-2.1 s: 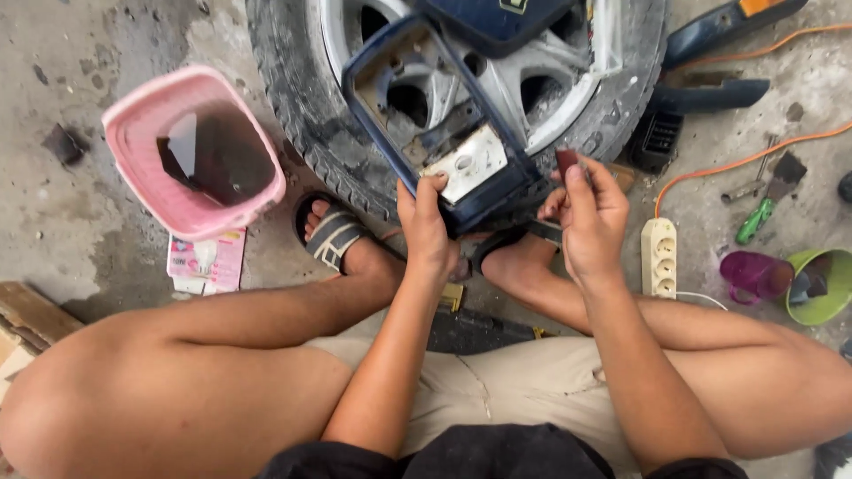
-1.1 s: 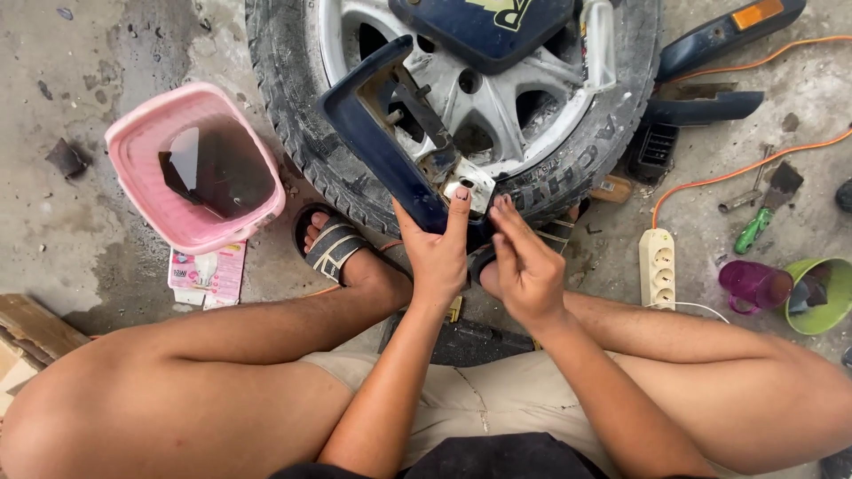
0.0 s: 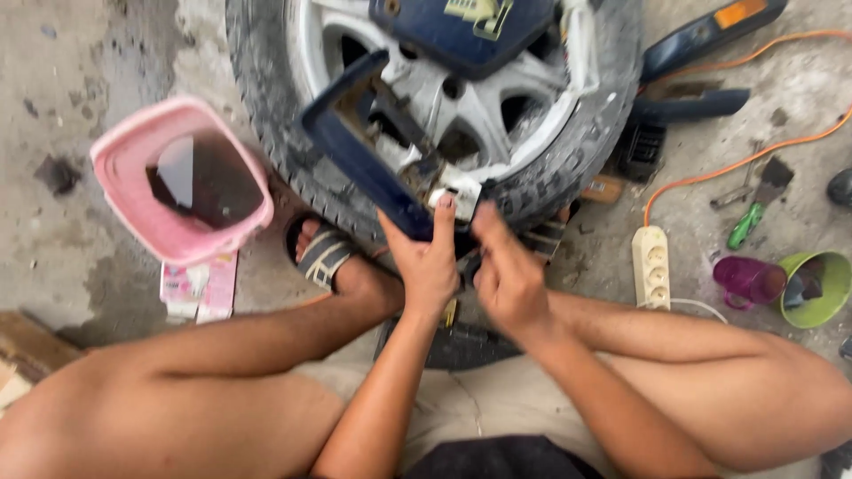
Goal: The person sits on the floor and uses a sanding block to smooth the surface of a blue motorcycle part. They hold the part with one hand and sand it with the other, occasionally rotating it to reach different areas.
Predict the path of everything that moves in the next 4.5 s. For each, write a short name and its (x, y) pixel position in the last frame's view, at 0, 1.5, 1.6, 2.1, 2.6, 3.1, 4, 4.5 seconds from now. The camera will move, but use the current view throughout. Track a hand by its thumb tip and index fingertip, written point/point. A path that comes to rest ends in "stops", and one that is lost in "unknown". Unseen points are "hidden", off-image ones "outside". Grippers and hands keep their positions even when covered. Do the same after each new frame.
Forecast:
dark blue motorcycle housing with white plate: (386, 150) (426, 163) (426, 163) (420, 173) (383, 169) (401, 166) (400, 156) (395, 175)
dark red sandpaper piece: hidden (571, 226) (571, 225) (569, 226) (486, 236) (475, 250) hidden hidden
left hand: (446, 210)/(390, 191) (426, 224)/(392, 188) (423, 224)/(392, 189) (434, 220)/(410, 198) (432, 217)/(388, 191) (450, 227)/(424, 191) (445, 220)/(415, 192) (442, 226)/(415, 200)
right hand: (488, 249)/(470, 219) (595, 232)/(581, 207) (597, 227)/(583, 209) (587, 227)/(595, 198) (478, 262)/(474, 247) (484, 265)/(475, 251) (473, 269)/(463, 259) (480, 273)/(463, 263)

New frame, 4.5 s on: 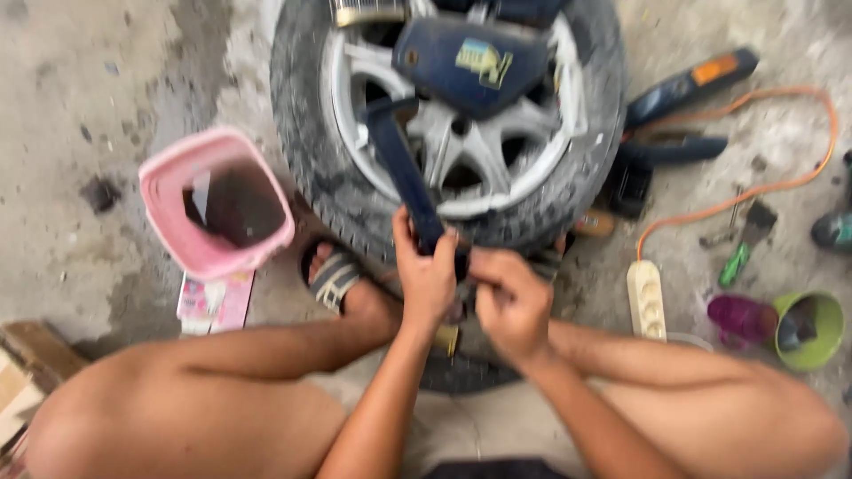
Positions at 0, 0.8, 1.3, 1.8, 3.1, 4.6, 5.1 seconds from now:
dark blue motorcycle housing with white plate: (411, 181) (405, 189) (394, 164) (392, 171) (391, 169) (422, 168) (412, 175)
dark red sandpaper piece: hidden (477, 275) (467, 250) (472, 247) (465, 254) (557, 232) (505, 248)
left hand: (451, 227)/(428, 203) (428, 219)/(426, 207) (413, 205)/(419, 198) (408, 216)/(414, 206) (411, 209)/(422, 205) (378, 217)/(391, 201) (413, 209)/(418, 206)
right hand: (484, 272)/(469, 260) (486, 274)/(475, 262) (483, 257)/(465, 248) (474, 269)/(458, 261) (481, 269)/(454, 264) (557, 248)/(562, 223) (520, 266)/(514, 244)

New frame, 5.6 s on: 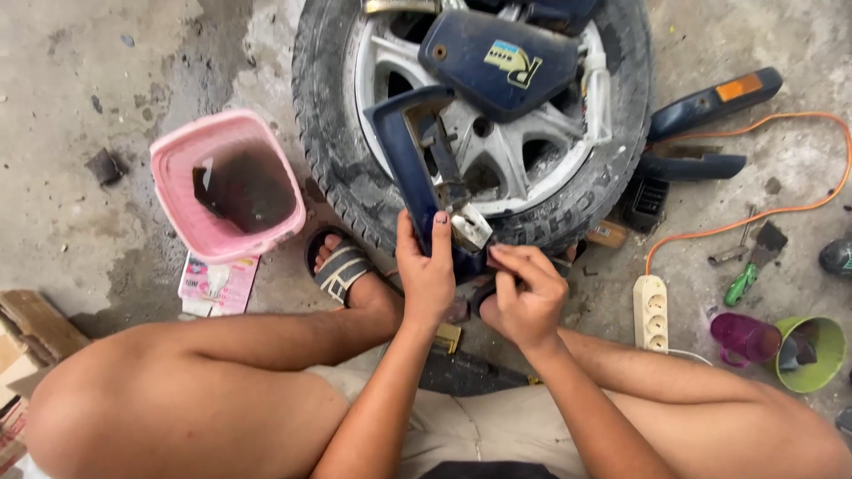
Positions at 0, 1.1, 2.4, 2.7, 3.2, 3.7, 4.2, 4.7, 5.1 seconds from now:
dark blue motorcycle housing with white plate: (426, 180) (426, 171) (426, 167) (430, 183) (479, 170) (438, 174) (419, 170) stops
dark red sandpaper piece: (495, 258) (494, 249) (487, 257) (535, 245) (605, 247) (530, 257) (493, 239) (504, 231) (490, 241)
left hand: (439, 212)/(443, 215) (442, 211)/(442, 207) (441, 210)/(446, 212) (438, 210)/(439, 211) (445, 210)/(453, 202) (438, 212)/(437, 201) (436, 211)/(437, 216) stops
right hand: (502, 266)/(488, 253) (500, 265)/(484, 257) (488, 272)/(476, 266) (534, 253)/(517, 239) (607, 263)/(635, 221) (517, 275)/(535, 231) (484, 268)/(474, 245) (492, 260)/(489, 231) (477, 274)/(471, 245)

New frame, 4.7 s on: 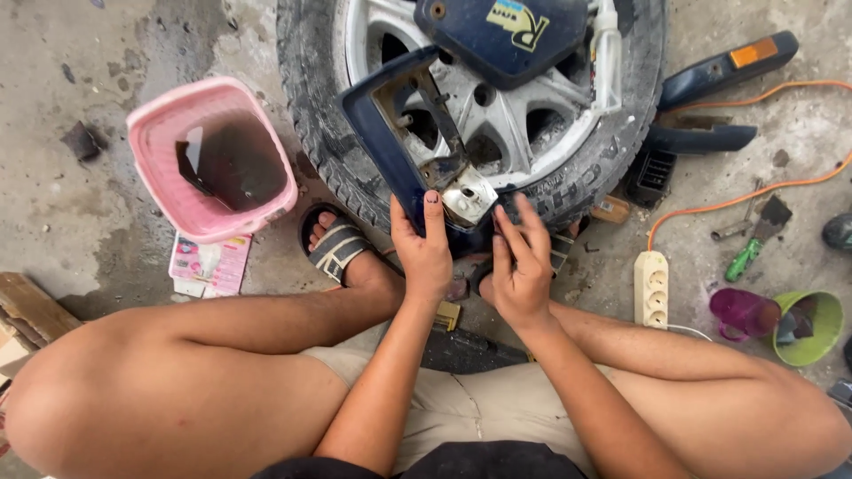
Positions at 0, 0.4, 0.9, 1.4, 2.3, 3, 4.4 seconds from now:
dark blue motorcycle housing with white plate: (418, 149) (417, 142) (423, 147) (426, 148) (427, 151) (481, 149) (440, 152)
dark red sandpaper piece: (506, 210) (491, 221) (503, 207) hidden hidden (642, 221) (524, 235)
left hand: (431, 189)/(435, 199) (431, 187)/(433, 193) (424, 189)/(425, 195) (425, 185)/(423, 194) (423, 185)/(424, 196) (447, 193)/(456, 205) (460, 197)/(432, 182)
right hand: (492, 241)/(490, 210) (477, 255)/(471, 225) (489, 235)/(483, 208) (493, 237)/(491, 209) (486, 252)/(484, 222) (646, 237)/(635, 188) (521, 242)/(514, 221)

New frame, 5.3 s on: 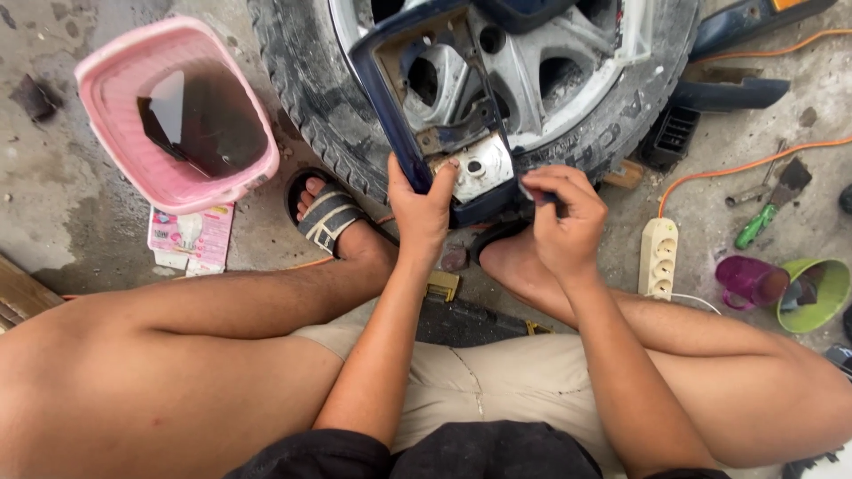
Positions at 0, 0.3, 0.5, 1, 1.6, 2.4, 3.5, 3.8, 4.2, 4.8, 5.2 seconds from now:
dark blue motorcycle housing with white plate: (435, 112) (432, 107) (431, 110) (433, 104) (434, 102) (512, 109) (509, 112) (484, 109) (470, 109) (411, 121) (410, 116)
dark red sandpaper piece: (538, 194) (522, 203) (517, 213) (518, 203) (510, 209) (631, 209) (630, 209) (636, 194) (611, 191) (535, 212) (534, 194)
left hand: (450, 157)/(423, 151) (450, 159)/(421, 144) (452, 161)/(420, 144) (454, 162)/(426, 150) (452, 159)/(426, 148) (478, 175)/(472, 140) (473, 173)/(470, 137) (440, 154)/(445, 139) (449, 154)/(445, 148) (489, 168)/(454, 155) (482, 174)/(428, 137)
right hand: (531, 180)/(520, 181) (518, 188)/(513, 194) (520, 191)/(511, 204) (504, 196)/(503, 208) (514, 187)/(506, 197) (603, 199)/(617, 187) (607, 204)/(619, 190) (613, 198)/(630, 174) (590, 190)/(604, 171) (533, 201)/(523, 202) (524, 204)/(520, 204)

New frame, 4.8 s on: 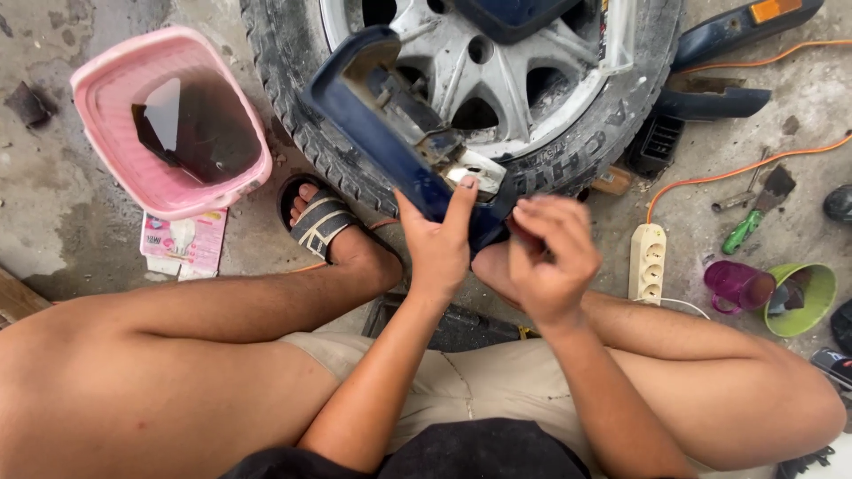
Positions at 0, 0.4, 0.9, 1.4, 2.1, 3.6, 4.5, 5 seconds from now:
dark blue motorcycle housing with white plate: (402, 138) (401, 133) (399, 143) (401, 136) (414, 112) (401, 135) (404, 149) (395, 145)
dark red sandpaper piece: (524, 226) (524, 208) (519, 219) (515, 231) hidden hidden (524, 226) (520, 223)
left hand: (478, 184)/(445, 171) (473, 189)/(419, 153) (469, 196)/(422, 162) (465, 185)/(418, 154) (478, 179)/(452, 157) (463, 201)/(427, 173) (467, 198)/(434, 184) (458, 171)/(419, 174)
right hand: (522, 215)/(512, 216) (514, 218)/(510, 218) (521, 216)/(510, 213) (512, 209)/(505, 214) (517, 210)/(508, 222) (514, 218)/(504, 241) (513, 225)/(505, 238) (508, 213)/(504, 218)

